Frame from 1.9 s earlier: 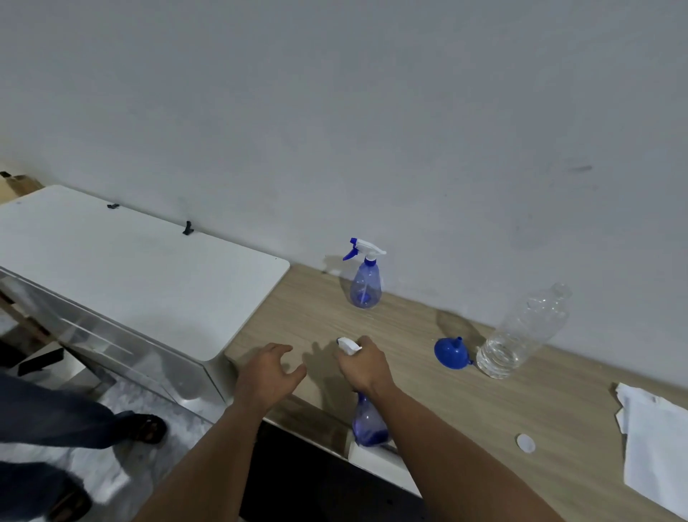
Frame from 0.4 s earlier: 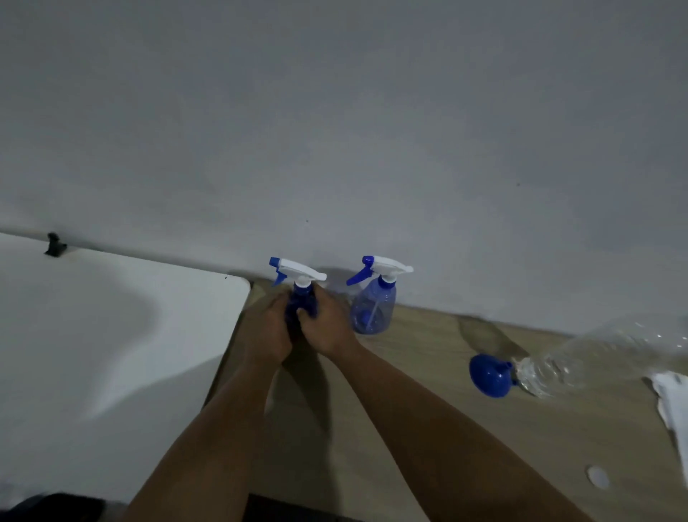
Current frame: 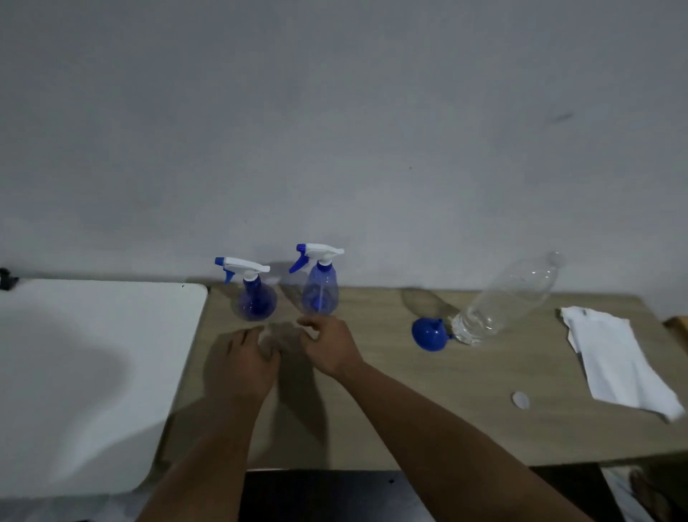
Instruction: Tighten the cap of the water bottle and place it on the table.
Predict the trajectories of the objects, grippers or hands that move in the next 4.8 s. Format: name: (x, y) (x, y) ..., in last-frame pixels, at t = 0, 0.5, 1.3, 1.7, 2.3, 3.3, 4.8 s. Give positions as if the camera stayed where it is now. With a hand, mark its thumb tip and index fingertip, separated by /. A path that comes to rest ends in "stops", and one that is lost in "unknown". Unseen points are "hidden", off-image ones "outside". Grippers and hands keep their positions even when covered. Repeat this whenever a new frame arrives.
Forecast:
white bottle cap: (521, 399) (544, 359) (589, 276) (564, 254) (565, 257) (564, 262) (526, 226)
clear plastic water bottle: (507, 299) (507, 299) (512, 296) (506, 296) (507, 296) (512, 301) (495, 270)
blue funnel: (430, 334) (430, 334) (430, 334) (430, 334) (430, 334) (430, 334) (428, 306)
left hand: (273, 347)/(263, 341) (498, 331)/(463, 288) (552, 316)/(510, 273) (546, 312)/(503, 271) (540, 315)/(500, 273) (546, 312)/(502, 276) (438, 318)/(427, 296)
right hand: (299, 333)/(297, 327) (511, 378)/(507, 367) (577, 278)/(581, 281) (559, 261)/(553, 245) (546, 273)/(561, 263) (549, 262)/(544, 256) (481, 280)/(506, 259)

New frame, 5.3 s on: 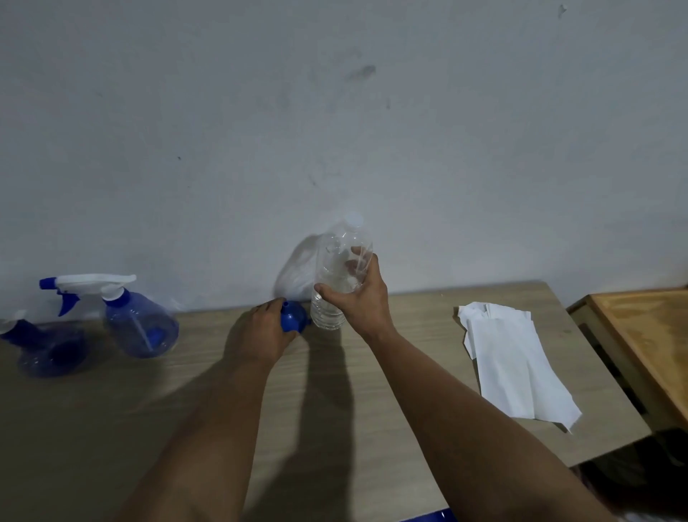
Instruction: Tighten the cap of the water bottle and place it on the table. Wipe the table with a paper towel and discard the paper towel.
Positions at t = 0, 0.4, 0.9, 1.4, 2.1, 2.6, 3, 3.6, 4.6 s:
white paper towel sheet: (512, 363) (512, 363) (512, 363) (512, 363) (550, 365) (457, 333) (261, 363) (0, 450) outside
left hand: (298, 335)/(285, 305) (290, 348)/(274, 322) (484, 393)/(460, 361) (518, 381)/(498, 364) (531, 354)/(528, 343) (451, 333)/(442, 313) (205, 392)/(190, 376) outside outside
right hand: (316, 290)/(348, 253) (330, 304)/(384, 246) (527, 343)/(559, 305) (563, 361)/(591, 338) (578, 362)/(582, 353) (507, 326)/(487, 338) (317, 364)/(332, 341) (33, 460)/(39, 427) (42, 414)/(50, 398)

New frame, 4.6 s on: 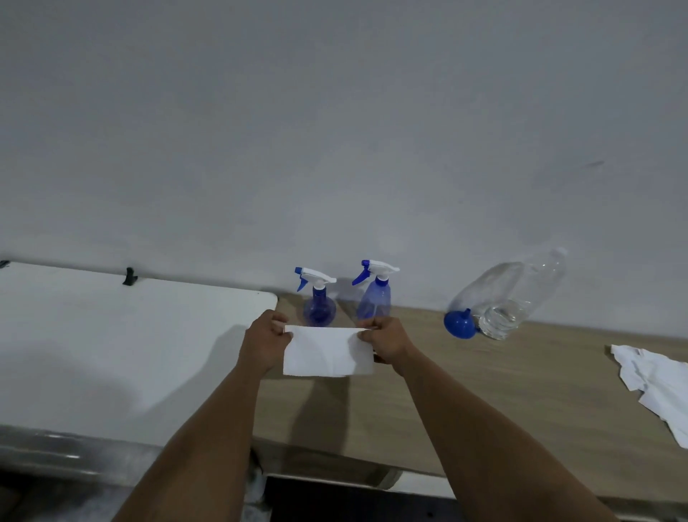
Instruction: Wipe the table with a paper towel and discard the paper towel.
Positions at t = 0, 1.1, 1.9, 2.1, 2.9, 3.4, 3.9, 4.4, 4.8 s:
white paper towel sheet: (328, 351) (379, 360) (606, 431) (585, 437) (300, 389) (365, 444) (544, 463) (629, 486) (602, 445)
left hand: (291, 332)/(285, 322) (329, 359)/(316, 342) (454, 389)/(427, 369) (436, 397)/(408, 375) (236, 403)/(216, 385) (319, 400)/(303, 378) (478, 418)/(450, 392) (548, 426)/(514, 397) (635, 404)/(605, 391)
right hand: (361, 335)/(359, 329) (355, 380)/(370, 345) (580, 424)/(610, 411) (550, 429)/(588, 420) (246, 410)/(282, 378) (339, 496)/(355, 439) outside/(563, 455) outside/(666, 480) (678, 455)/(665, 454)

